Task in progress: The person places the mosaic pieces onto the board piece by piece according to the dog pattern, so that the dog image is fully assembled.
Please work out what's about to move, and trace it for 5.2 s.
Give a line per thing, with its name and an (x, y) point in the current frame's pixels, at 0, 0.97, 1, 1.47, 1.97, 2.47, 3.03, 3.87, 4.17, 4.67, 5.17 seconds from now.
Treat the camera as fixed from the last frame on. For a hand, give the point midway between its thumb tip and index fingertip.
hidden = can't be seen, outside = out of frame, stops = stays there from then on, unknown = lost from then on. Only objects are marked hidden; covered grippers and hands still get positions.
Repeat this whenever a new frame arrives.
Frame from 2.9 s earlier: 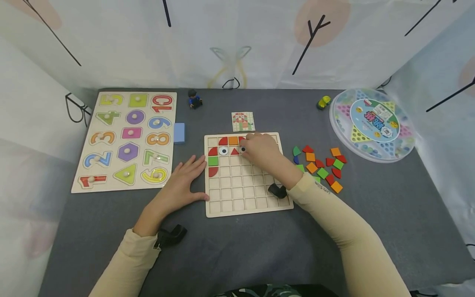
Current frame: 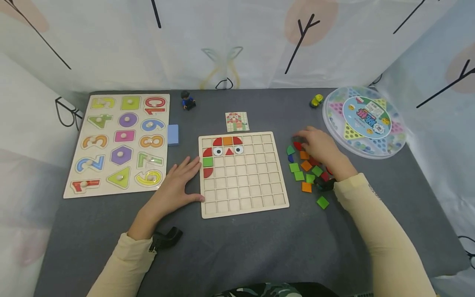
red quarter-circle tile: (298, 146) (296, 142) (295, 141) (233, 150) (218, 162) stops
red quarter-circle tile: (324, 160) (324, 160) (324, 160) (324, 160) (324, 160) (324, 160) (321, 158) (318, 155) (317, 156) (313, 154) (283, 149)
right hand: (294, 141) (291, 143) (288, 143) (228, 152) (214, 164) (222, 161) (306, 152) (312, 157) (313, 157) (309, 156) (277, 152)

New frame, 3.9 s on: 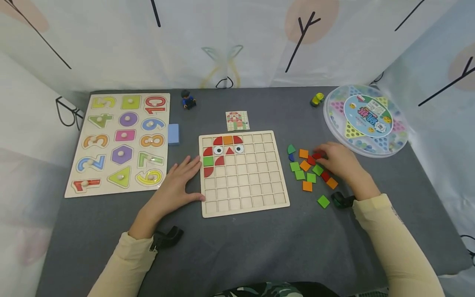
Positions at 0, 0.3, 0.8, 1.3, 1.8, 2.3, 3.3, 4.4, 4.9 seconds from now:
red quarter-circle tile: (318, 154) (317, 155) (313, 153) (284, 148) (221, 168) stops
right hand: (312, 156) (314, 156) (310, 155) (278, 151) (216, 169) (214, 170) (295, 151) (306, 162) (306, 164)

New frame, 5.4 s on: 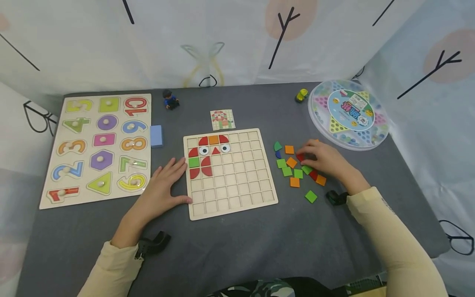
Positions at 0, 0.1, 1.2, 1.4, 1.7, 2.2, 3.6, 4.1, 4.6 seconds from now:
red quarter-circle tile: (301, 157) (301, 157) (281, 143) (245, 153) (225, 158) stops
right hand: (295, 160) (296, 161) (272, 145) (238, 154) (218, 160) (218, 161) (318, 152) stops

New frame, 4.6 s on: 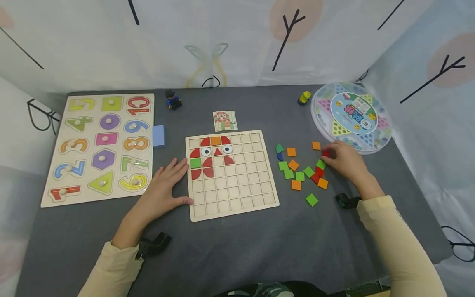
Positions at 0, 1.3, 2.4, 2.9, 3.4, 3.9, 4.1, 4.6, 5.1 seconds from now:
red quarter-circle tile: (327, 153) (230, 170) stops
orange square tile: (291, 152) (291, 152) (291, 152) (292, 151) (271, 150) (222, 171) stops
right hand: (318, 155) (223, 171) (296, 152) (290, 153) (266, 153) (217, 172) (213, 173) (218, 172) (289, 153)

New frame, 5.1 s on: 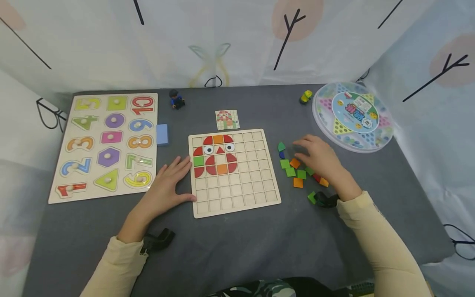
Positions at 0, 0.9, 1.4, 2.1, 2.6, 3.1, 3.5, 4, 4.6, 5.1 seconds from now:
green square tile: (322, 162) (322, 161) (277, 161) (223, 179) stops
green square tile: (285, 163) (285, 163) (285, 163) (285, 163) (285, 163) (285, 163) (285, 165) (262, 169) (225, 191) (224, 191)
right hand: (290, 151) (319, 165) (269, 161) (216, 182) (225, 178) (276, 164) (278, 166) (256, 171) (219, 194) (245, 177)

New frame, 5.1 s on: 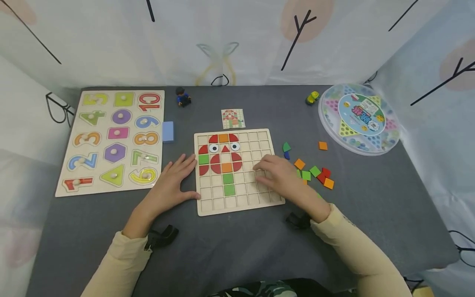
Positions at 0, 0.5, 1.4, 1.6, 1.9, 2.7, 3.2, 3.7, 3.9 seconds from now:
green square tile: (295, 173) (295, 173) (237, 197) (232, 201) stops
orange square tile: (300, 163) (300, 163) (300, 163) (300, 163) (300, 163) (301, 162) (302, 161) (256, 171) (243, 176)
right hand: (250, 176) (287, 175) (233, 198) (226, 203) (224, 205) (286, 163) (296, 164) (251, 173) (237, 178)

